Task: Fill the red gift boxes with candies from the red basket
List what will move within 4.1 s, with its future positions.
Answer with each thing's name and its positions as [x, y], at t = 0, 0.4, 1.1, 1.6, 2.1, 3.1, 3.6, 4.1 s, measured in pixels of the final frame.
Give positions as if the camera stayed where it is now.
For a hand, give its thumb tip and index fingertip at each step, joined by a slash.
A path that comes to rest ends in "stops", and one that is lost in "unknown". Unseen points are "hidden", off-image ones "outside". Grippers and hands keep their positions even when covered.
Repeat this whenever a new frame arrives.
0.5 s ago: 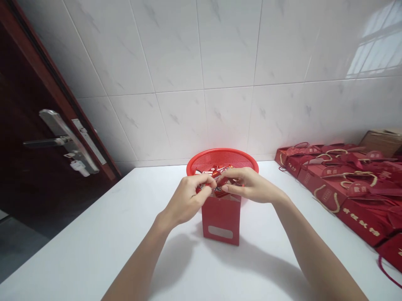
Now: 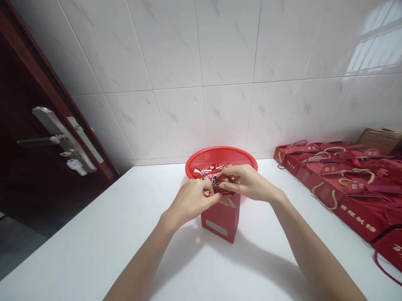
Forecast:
red candy packets: [221, 186] [221, 189] [215, 189] [213, 188] [211, 186] [214, 186] hidden hidden
left hand: [217, 193]/[207, 204] [217, 196]/[204, 201] [220, 187]/[203, 199] [206, 187]/[205, 197] [219, 187]/[221, 185] [212, 176]/[211, 175] [218, 185]/[223, 185] [219, 195]/[222, 187]
right hand: [222, 184]/[222, 189] [222, 196]/[221, 195] [225, 193]/[230, 187] [224, 197]/[226, 199] [218, 197]/[217, 195] [224, 188]/[237, 190] [225, 196]/[229, 200] [228, 191]/[226, 195]

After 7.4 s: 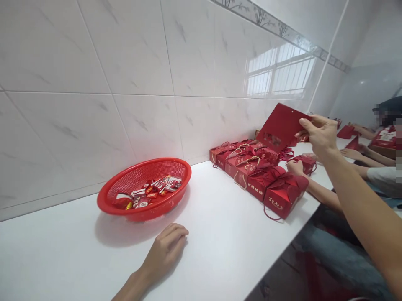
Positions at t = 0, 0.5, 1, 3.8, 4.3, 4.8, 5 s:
red gift box with window: [283, 129] [251, 143] hidden [245, 148] stops
red gift box with window: hidden hidden hidden hidden hidden [31, 238] [59, 233]
red gift box with gold print: hidden hidden hidden hidden hidden [39, 197] [74, 200]
right hand: [294, 116]/[299, 123] [254, 135]/[253, 137] unknown

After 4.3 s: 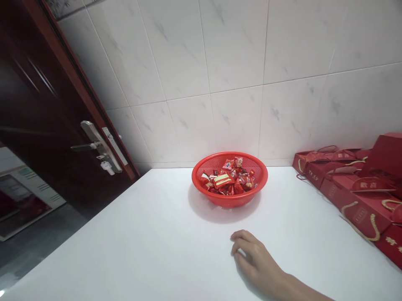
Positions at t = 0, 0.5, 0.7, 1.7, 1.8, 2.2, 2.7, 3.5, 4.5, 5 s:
red gift box with window: hidden [165, 184] [175, 186] [218, 230] [219, 229] [218, 231] [219, 228] stops
red gift box with gold print: hidden [170, 160] [182, 168] [181, 175] stops
right hand: [242, 256]/[235, 261] [241, 256]/[234, 260] [240, 255]/[234, 258] [230, 248]/[230, 220] [230, 249]/[230, 219] [230, 258]/[230, 214] [257, 230]/[243, 210] [241, 155]/[244, 156] [242, 156]/[244, 156] [235, 160]/[239, 155]

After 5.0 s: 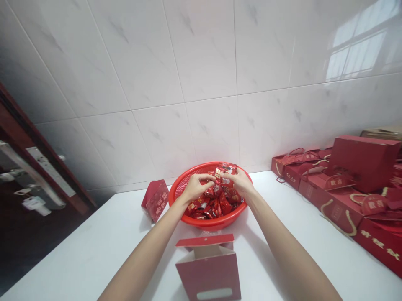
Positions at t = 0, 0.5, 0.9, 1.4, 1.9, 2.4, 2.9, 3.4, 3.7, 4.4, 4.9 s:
red gift box with window: [209, 271] [209, 271] [209, 271] [209, 271] [209, 271] [209, 271] [209, 271] [209, 271] [209, 271] [212, 272] [212, 261]
bunch of red snack packets: [227, 175] [230, 174] [230, 174] [230, 173] [230, 173] [230, 173] [230, 173] [223, 169] [224, 179] [233, 185] [218, 201]
small orange-red wrapped candy: hidden hidden hidden hidden hidden [214, 193] [210, 181] [196, 196] [195, 246] [209, 240] hidden
left hand: [215, 183]/[217, 182] [202, 197]/[204, 200] [213, 202]/[218, 197] [210, 201]/[218, 202] [213, 211]/[219, 209] [217, 192]/[216, 195] [211, 181]/[211, 183] [192, 195]/[194, 198] [192, 254]/[206, 231] [199, 242]/[214, 246] [200, 232]/[210, 226]
right hand: [219, 175]/[223, 168] [223, 173]/[227, 167] [224, 173]/[227, 168] [224, 173]/[227, 169] [224, 173]/[227, 169] [224, 173]/[228, 168] [222, 173]/[226, 167] [216, 172]/[218, 163] [214, 188]/[220, 170] [221, 195]/[226, 173] [209, 214]/[209, 192]

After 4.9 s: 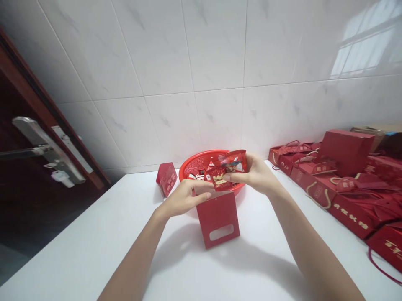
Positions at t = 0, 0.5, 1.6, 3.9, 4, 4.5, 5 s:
bunch of red snack packets: [229, 168] [217, 189] [212, 190] [213, 191] [213, 192] [213, 190] [210, 188]
left hand: [211, 195]/[219, 192] [213, 211]/[224, 199] [208, 208]/[216, 204] [202, 188]/[199, 199] [202, 186]/[198, 197] [203, 203]/[193, 202] [202, 202]/[187, 193]
right hand: [223, 176]/[221, 163] [218, 206]/[212, 195] [220, 192]/[220, 189] [225, 190]/[206, 187] [223, 189]/[208, 187] [223, 186]/[221, 185] [220, 185]/[217, 186]

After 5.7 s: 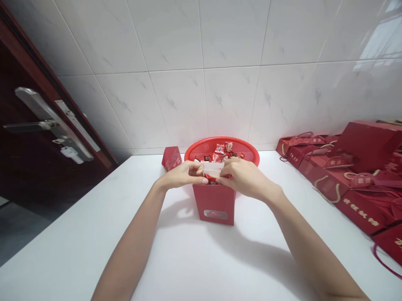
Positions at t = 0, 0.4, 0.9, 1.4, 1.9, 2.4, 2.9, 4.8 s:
red gift box with window: [215, 200] [216, 199] [220, 198] [215, 187] [220, 181] [228, 184] [231, 190] [326, 152]
left hand: [210, 181]/[193, 175] [212, 180]/[196, 177] [211, 186]/[201, 176] [208, 160]/[204, 147] [207, 155]/[201, 147] [210, 161]/[208, 156] [217, 167]/[213, 161] unknown
right hand: [221, 177]/[231, 186] [214, 179]/[237, 187] [221, 178]/[221, 176] [227, 160]/[225, 143] [227, 160]/[226, 157] [236, 156]/[234, 154] [235, 156]/[238, 161] [357, 132]/[352, 142]

